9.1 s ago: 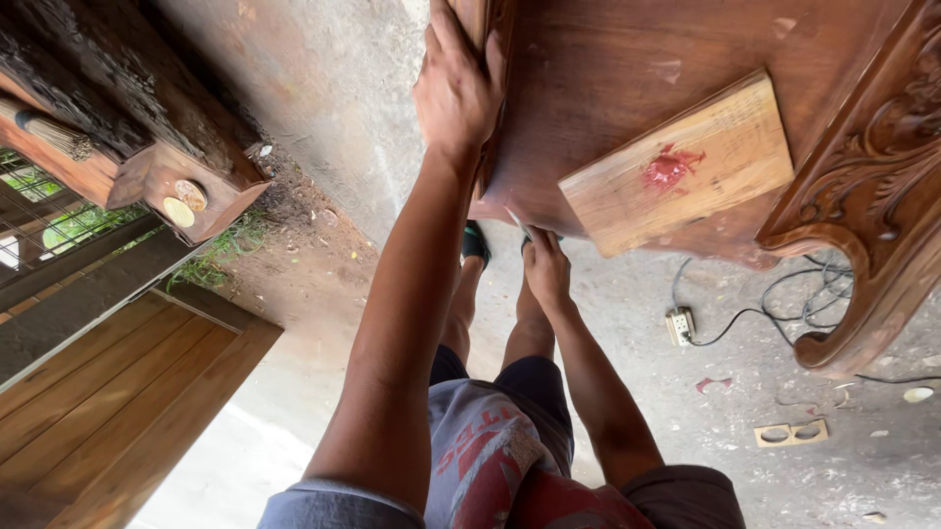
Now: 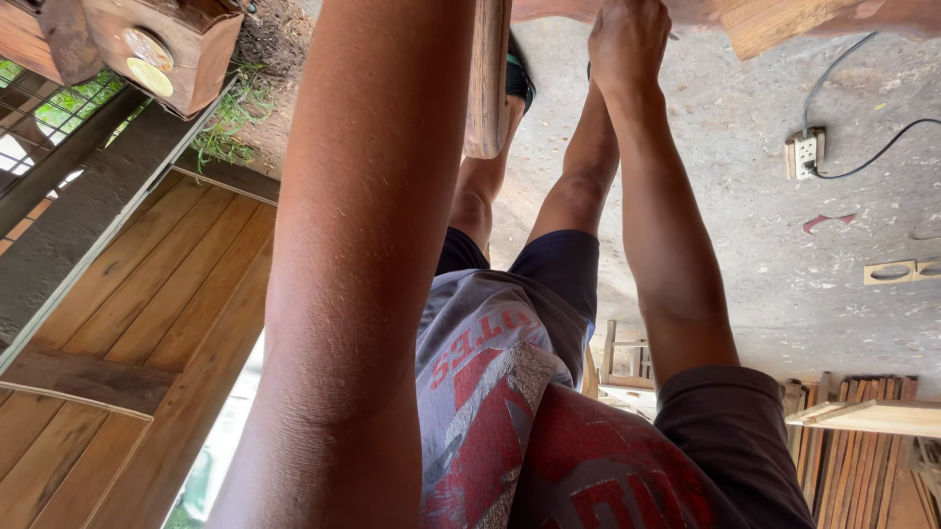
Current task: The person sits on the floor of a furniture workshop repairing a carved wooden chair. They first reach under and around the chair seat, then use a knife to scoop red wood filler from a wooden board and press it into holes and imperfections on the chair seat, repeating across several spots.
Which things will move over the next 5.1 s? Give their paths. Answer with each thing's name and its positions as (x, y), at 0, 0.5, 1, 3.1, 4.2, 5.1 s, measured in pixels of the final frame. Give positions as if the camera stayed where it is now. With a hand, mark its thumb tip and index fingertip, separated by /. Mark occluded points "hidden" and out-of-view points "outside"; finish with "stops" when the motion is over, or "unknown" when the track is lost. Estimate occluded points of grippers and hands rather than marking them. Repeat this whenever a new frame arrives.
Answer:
wooden board with red filler: (779, 18) (779, 18) (779, 18) (779, 18) (779, 18) outside
right hand: (609, 5)/outside (610, 9)/outside outside outside outside outside

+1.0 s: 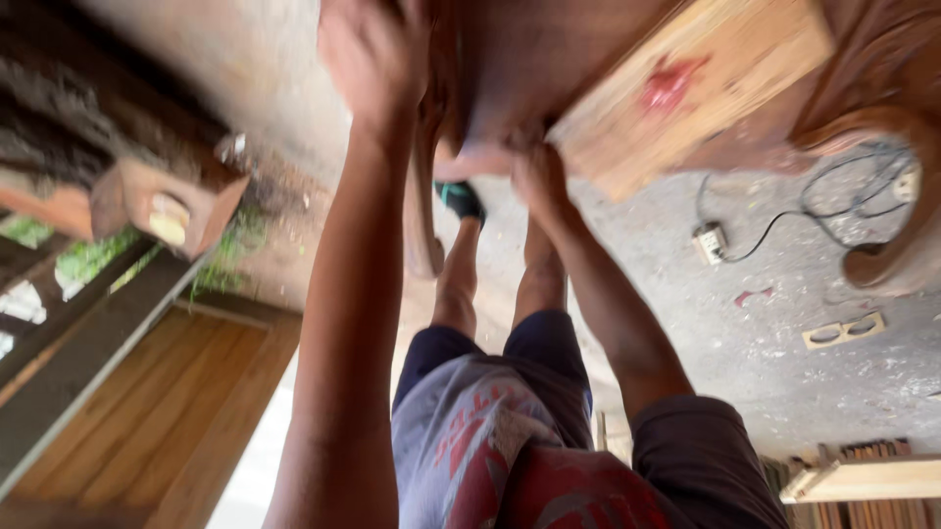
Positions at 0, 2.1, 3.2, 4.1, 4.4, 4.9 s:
dark-handled knife: hidden (755, 127) (777, 75) (755, 91) stops
right hand: (513, 149)/(495, 131) (746, 132)/(762, 123) (765, 97)/(776, 86) (751, 102)/(769, 96) stops

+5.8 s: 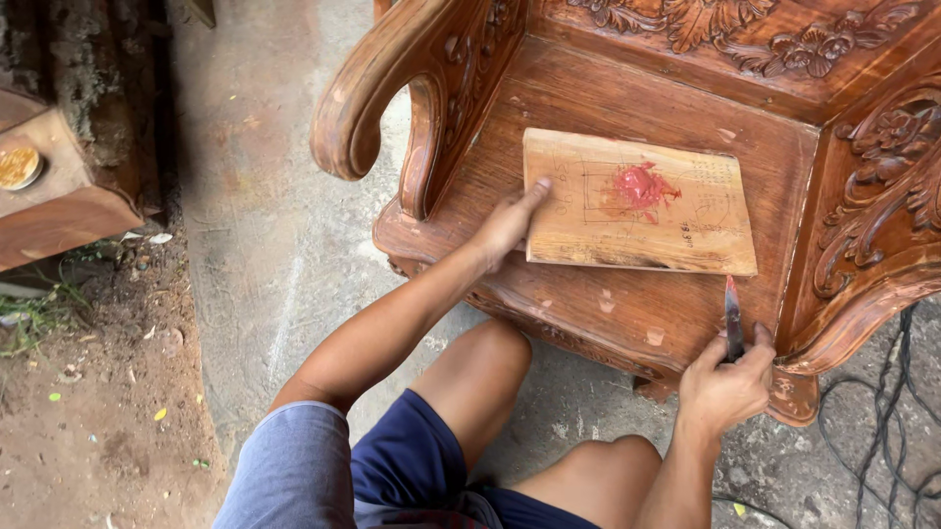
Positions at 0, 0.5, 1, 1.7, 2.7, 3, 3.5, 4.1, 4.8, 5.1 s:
wooden board with red filler: (637, 201) (650, 181) (651, 183) (654, 186) (646, 183) (632, 168) (626, 154) (632, 143) stops
dark-handled knife: (732, 323) (733, 330) (734, 337) (742, 336) (763, 350) (755, 353) (742, 315) (682, 193) (692, 197) (812, 188)
left hand: (540, 179)/(550, 194) (570, 128)/(583, 152) (576, 143)/(586, 154) (582, 169)/(585, 175) (578, 198)/(585, 199) (555, 178)/(567, 169) (556, 173)/(561, 159) (562, 185)/(568, 163) (567, 182)/(573, 162) (566, 175)/(571, 156)
right hand: (724, 338)/(755, 333) (723, 335)/(761, 331) (722, 342)/(760, 335) (724, 340)/(757, 339) (745, 374)/(765, 371) (743, 381)/(749, 379) (743, 333)/(754, 321) (692, 224)/(696, 202) (700, 224)/(711, 207) (815, 208)/(829, 204)

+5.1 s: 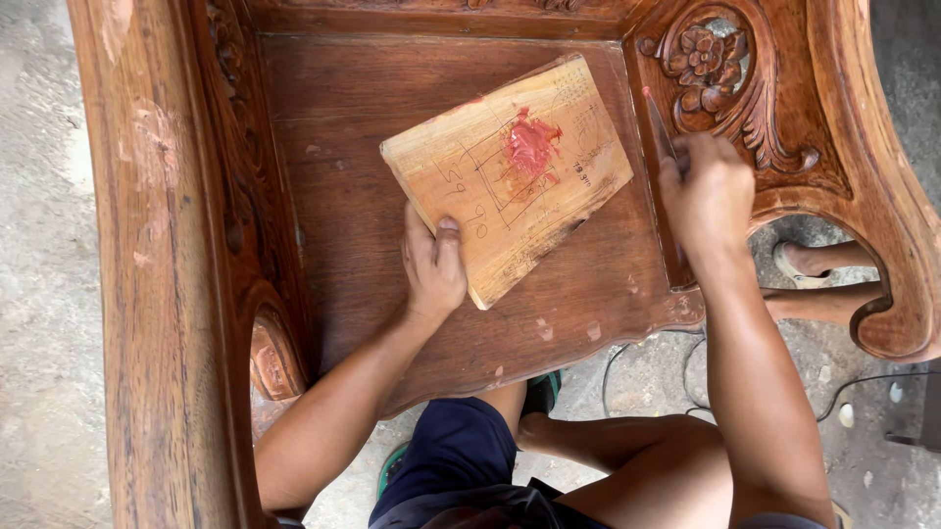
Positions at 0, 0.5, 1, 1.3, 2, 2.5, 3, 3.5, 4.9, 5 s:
dark-handled knife: (663, 137) (635, 80) (635, 73) (640, 53) (641, 95) (645, 101) (637, 82) (629, 79) (636, 54) (639, 58)
left hand: (447, 223)/(433, 190) (451, 212)/(447, 198) (458, 210)/(452, 196) (460, 210)/(453, 197) (457, 209)/(449, 194) (462, 208)/(454, 194) stops
right hand: (673, 156)/(682, 149) (643, 92)/(645, 79) (657, 97)/(667, 100) (656, 78)/(679, 66) (656, 118)/(670, 128) (663, 124)/(680, 140) (656, 116)/(671, 112) (632, 102)/(638, 93) (655, 67)/(677, 51) (666, 77)/(677, 61)

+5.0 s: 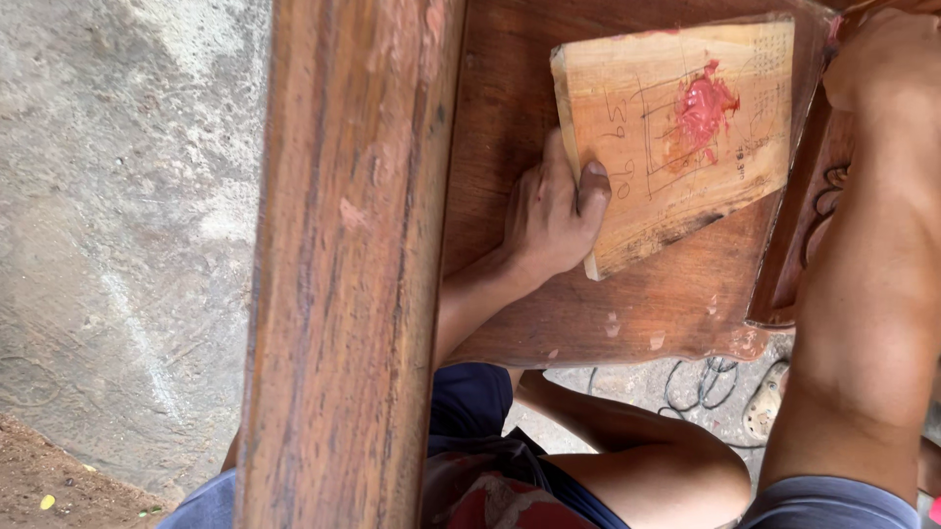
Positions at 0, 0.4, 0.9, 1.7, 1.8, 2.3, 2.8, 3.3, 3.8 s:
dark-handled knife: (834, 40) (825, 60) (814, 85) hidden hidden hidden (874, 61) (863, 79) (852, 97)
right hand: (853, 77)/(876, 62) (850, 97)/(873, 94) (834, 107)/(852, 124) (836, 58)/(843, 67) (838, 70)/(844, 78) (875, 52)/(878, 58) (873, 58)/(875, 60) (880, 48)/(879, 48) (895, 97)/(891, 94)

